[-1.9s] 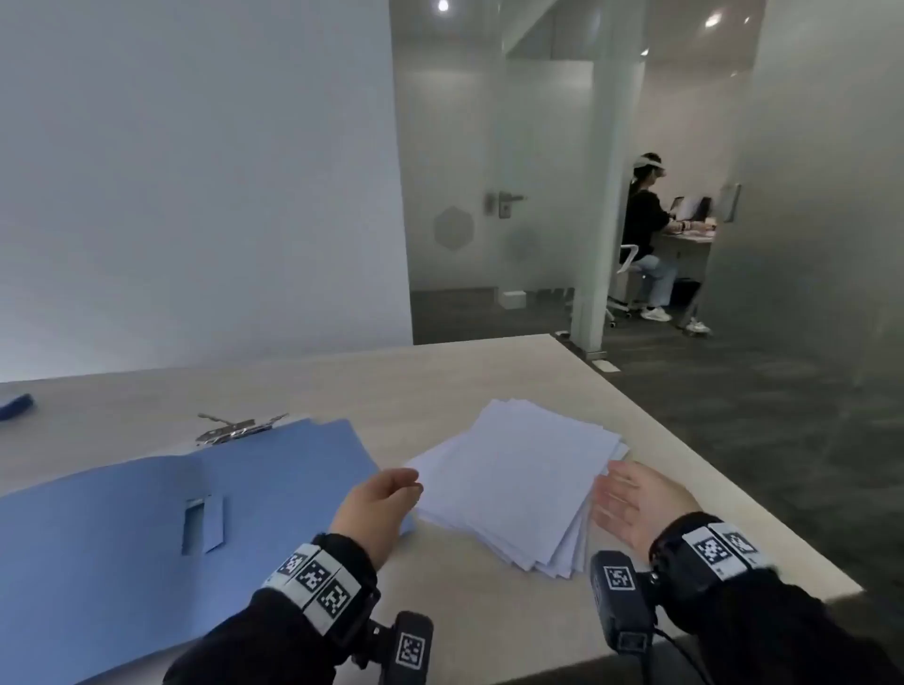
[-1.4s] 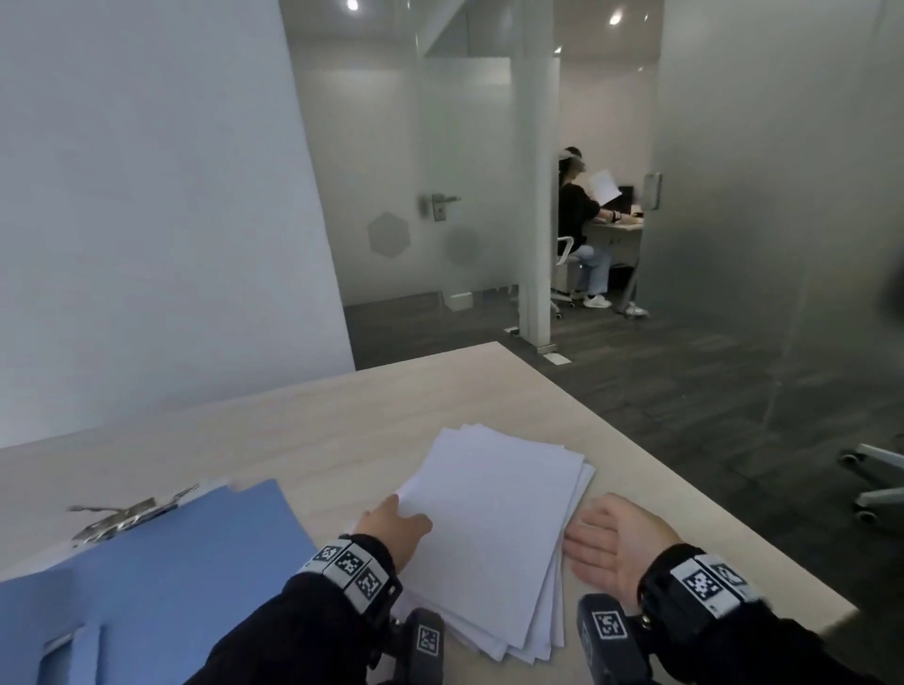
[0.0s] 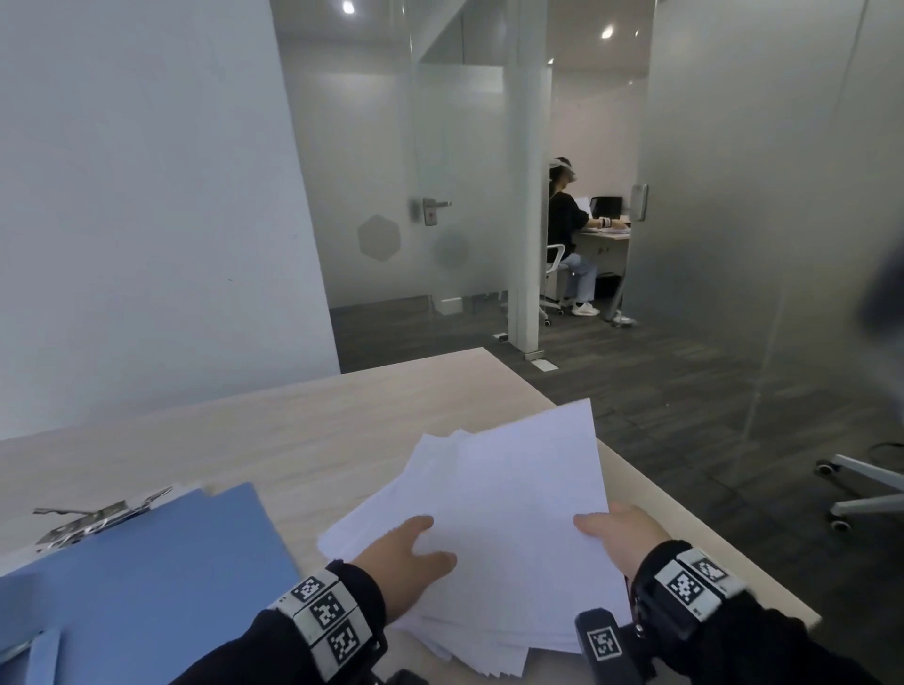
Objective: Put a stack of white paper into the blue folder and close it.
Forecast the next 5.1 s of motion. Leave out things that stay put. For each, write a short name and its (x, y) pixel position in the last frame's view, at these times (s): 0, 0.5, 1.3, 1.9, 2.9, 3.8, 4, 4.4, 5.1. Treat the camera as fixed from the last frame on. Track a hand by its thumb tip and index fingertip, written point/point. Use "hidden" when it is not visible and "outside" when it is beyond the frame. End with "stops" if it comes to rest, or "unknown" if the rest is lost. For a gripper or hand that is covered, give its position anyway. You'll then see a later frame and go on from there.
stack of white paper: (506, 520) (494, 434) (495, 472) (290, 519) (170, 612) outside (235, 682) hidden hidden
blue folder: (127, 600) (127, 600) (127, 600) (127, 600) outside (139, 609) (148, 611) (101, 593) (121, 565)
left hand: (455, 548)/(432, 507) (409, 442)/(417, 432) (421, 501)/(433, 497) (198, 578)/(217, 572) outside (21, 667)/(31, 647) (59, 679)/(70, 651) outside/(0, 611) outside
right hand: (576, 521)/(570, 526) (554, 463)/(542, 451) (535, 500)/(530, 489) (372, 529)/(354, 529) (246, 600)/(235, 607) (231, 585)/(238, 556) (229, 584)/(221, 566) (263, 532)/(254, 537) (254, 549)/(220, 540)

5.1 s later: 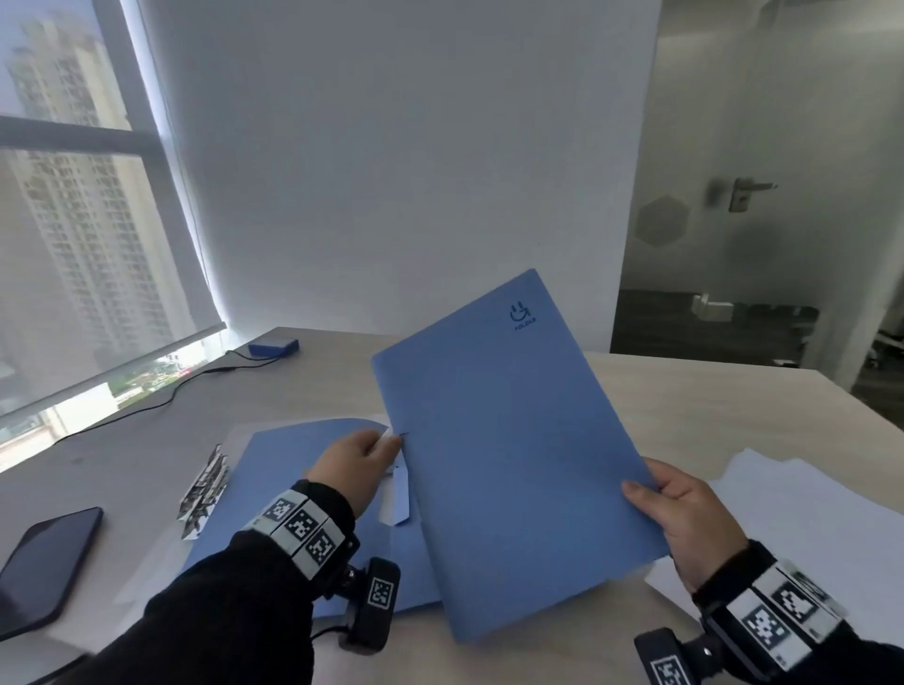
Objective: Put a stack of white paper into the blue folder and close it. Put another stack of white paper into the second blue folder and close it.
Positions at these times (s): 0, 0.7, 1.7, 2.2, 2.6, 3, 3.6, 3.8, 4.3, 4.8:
blue folder: (516, 452) (505, 461) (621, 417) stops
stack of white paper: hidden hidden (822, 569) (822, 569) (873, 624) (882, 638) outside outside outside outside
left hand: (396, 433)/(390, 458) (429, 453)/(436, 442) (527, 474)/(539, 482) (701, 515)/(727, 512) (750, 564)/(736, 524) (752, 569)/(757, 543) (741, 535)/(750, 512) (777, 479)/(725, 420) (797, 466)/(800, 456) (804, 501)/(818, 500)
right hand: (622, 487)/(599, 467) (607, 496)/(587, 473) (719, 435)/(716, 435) outside outside outside outside outside outside outside

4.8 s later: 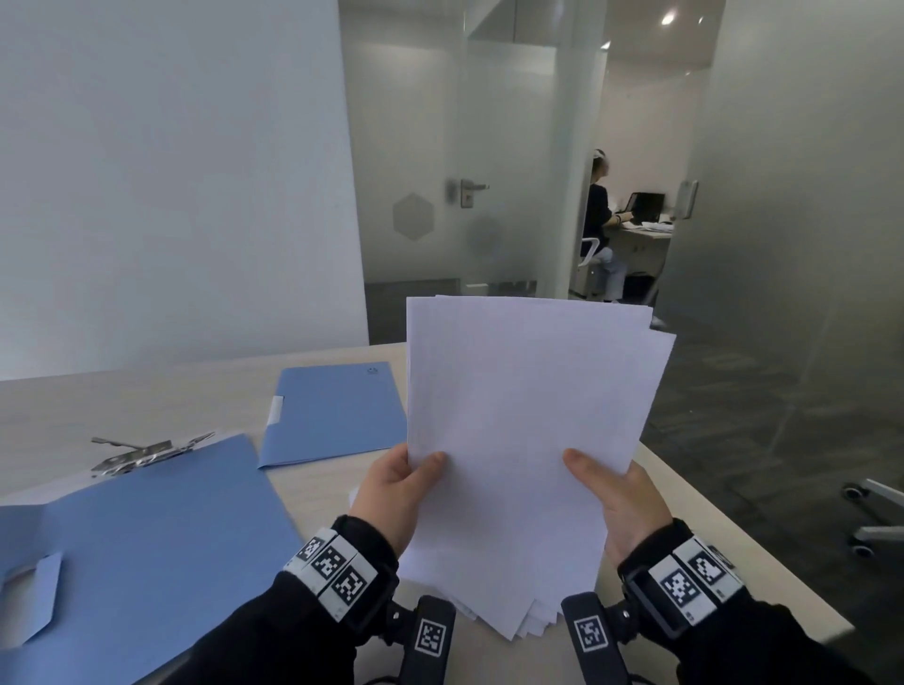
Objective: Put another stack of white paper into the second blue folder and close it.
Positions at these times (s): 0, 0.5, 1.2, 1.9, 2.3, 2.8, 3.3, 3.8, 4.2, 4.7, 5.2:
stack of white paper: (520, 449) (354, 437) (152, 550) (118, 586) (184, 630) hidden hidden hidden hidden hidden hidden
blue folder: (120, 558) (120, 558) outside outside (62, 541) (106, 570) (129, 425) (167, 447) (198, 480) (178, 495) (209, 497)
left hand: (441, 453)/(451, 449) (280, 467)/(297, 462) outside outside outside (22, 632)/(28, 573) (35, 533)/(38, 488) (69, 535)/(83, 509) outside outside/(37, 520) (82, 511)/(101, 494)
right hand: (564, 452)/(563, 443) (434, 467)/(420, 470) (236, 520)/(229, 527) (202, 556)/(212, 536) (243, 554)/(218, 543) (284, 486)/(263, 493) (295, 490)/(278, 476) (299, 485)/(275, 473) (321, 483)/(292, 473) (309, 490)/(279, 475) (338, 506)/(323, 493)

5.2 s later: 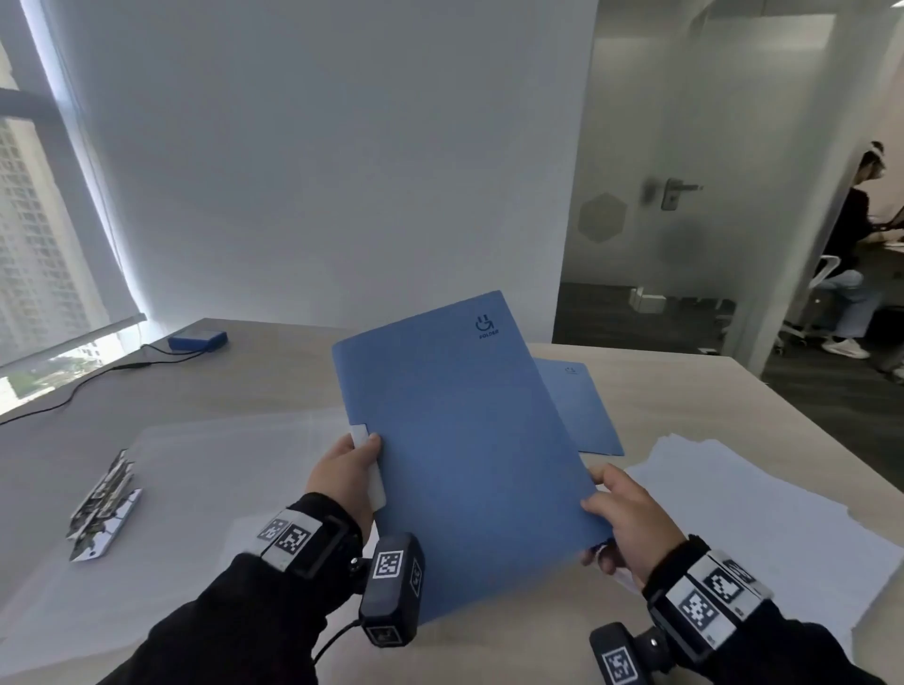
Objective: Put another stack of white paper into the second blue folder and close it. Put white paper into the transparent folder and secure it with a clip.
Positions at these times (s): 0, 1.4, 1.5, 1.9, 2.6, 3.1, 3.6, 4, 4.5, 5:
blue folder: (463, 455) (548, 405) stops
stack of white paper: hidden (726, 552) (726, 552) (753, 566) (777, 581) (797, 583) (819, 562) (858, 435) (855, 476) (591, 432)
left hand: (383, 439)/(396, 430) (594, 501)/(614, 505) (618, 506)/(647, 508) (654, 527)/(654, 498) (651, 533)/(686, 530) (666, 539)/(681, 525) (655, 514)/(665, 493) (734, 401)/(748, 391) (735, 478)/(758, 474) (495, 437)/(506, 452)
right hand: (581, 499)/(564, 482) (801, 504)/(787, 504) (857, 538)/(846, 538) outside outside/(889, 605) outside outside outside outside (690, 493)/(671, 481)

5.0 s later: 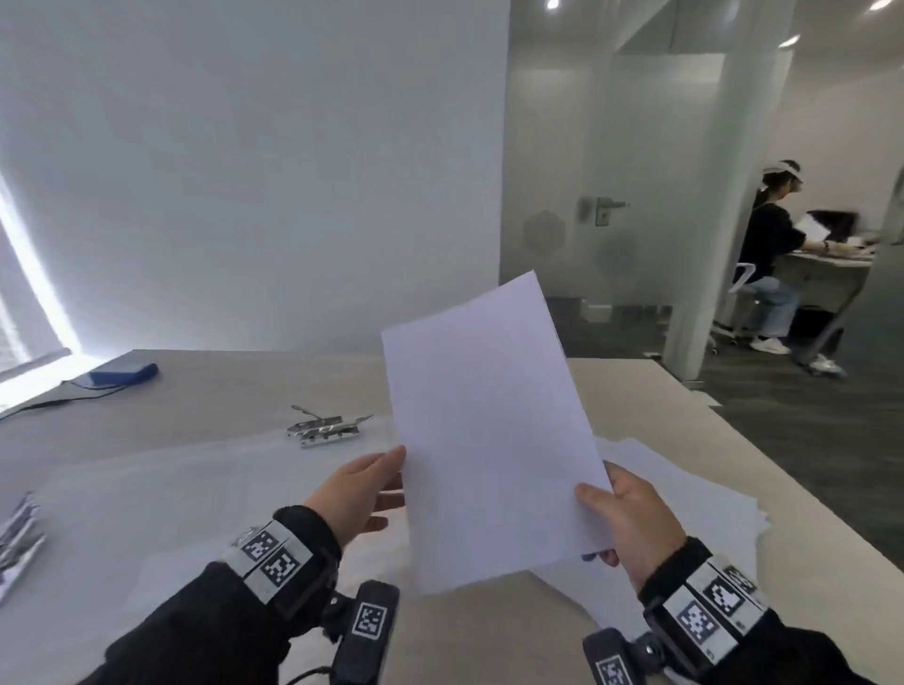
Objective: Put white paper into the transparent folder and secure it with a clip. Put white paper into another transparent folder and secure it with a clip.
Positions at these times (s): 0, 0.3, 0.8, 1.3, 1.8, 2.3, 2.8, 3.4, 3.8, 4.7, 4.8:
stack of white paper: (494, 438) (387, 439) (246, 489) (106, 580) (107, 598) (109, 603) (110, 603) (105, 613) (91, 618) (197, 565) (197, 565)
metal lever clip: hidden outside outside (6, 631) (4, 612) (3, 639) (19, 634) (11, 638) (9, 639) hidden hidden
left hand: (404, 450)/(419, 463) (232, 527)/(218, 529) (53, 592)/(82, 561) outside/(17, 583) outside/(7, 566) outside (23, 635)/(7, 594) (22, 645)/outside (10, 639)/outside (507, 538)/(519, 542) (554, 543)/(566, 547)
right hand: (581, 486)/(563, 477) (461, 478)/(449, 475) (342, 506)/(327, 501) (234, 562)/(212, 553) (254, 576)/(231, 553) (252, 575)/(239, 546) (260, 572)/(242, 545) (262, 579)/(245, 548) (257, 581)/(244, 548) (633, 524)/(616, 519) (699, 540)/(682, 538)

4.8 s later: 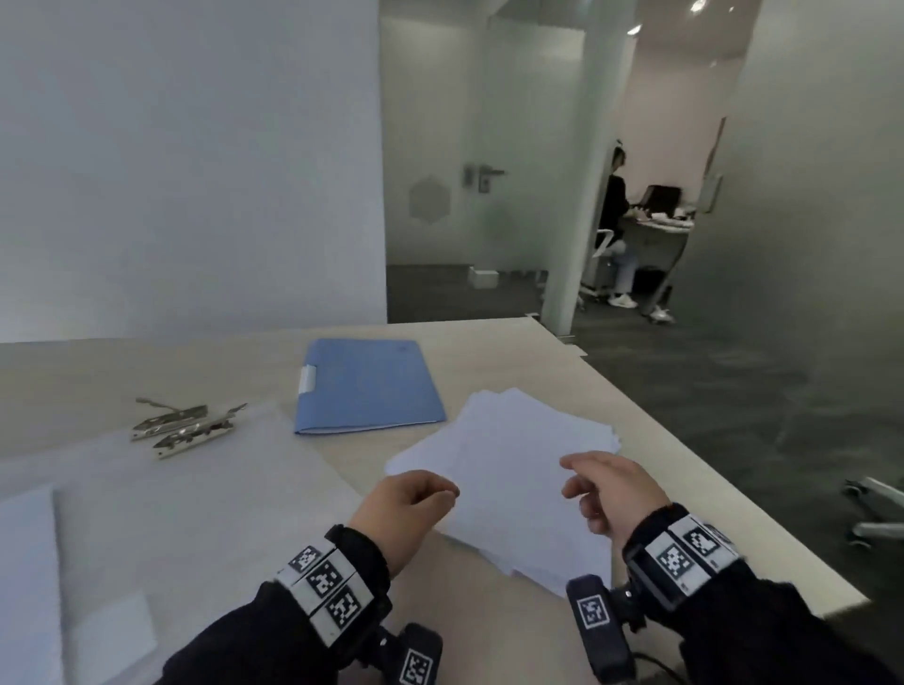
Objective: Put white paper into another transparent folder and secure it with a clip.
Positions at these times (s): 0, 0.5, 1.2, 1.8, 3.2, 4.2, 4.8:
stack of white paper: (520, 483) (554, 488) (557, 484) (572, 489) (576, 404) (209, 538) (199, 588)
left hand: (448, 494)/(459, 496) (500, 501)/(488, 466) (498, 499)/(489, 471) (497, 498)/(486, 466) (491, 408)/(508, 404) (99, 553)/(114, 548) (87, 585)/(85, 601)
right hand: (571, 468)/(558, 468) (635, 483)/(621, 485) (616, 498)/(613, 508) (640, 507)/(640, 522) (632, 444)/(617, 439) (273, 516)/(261, 518) (284, 486)/(280, 502)

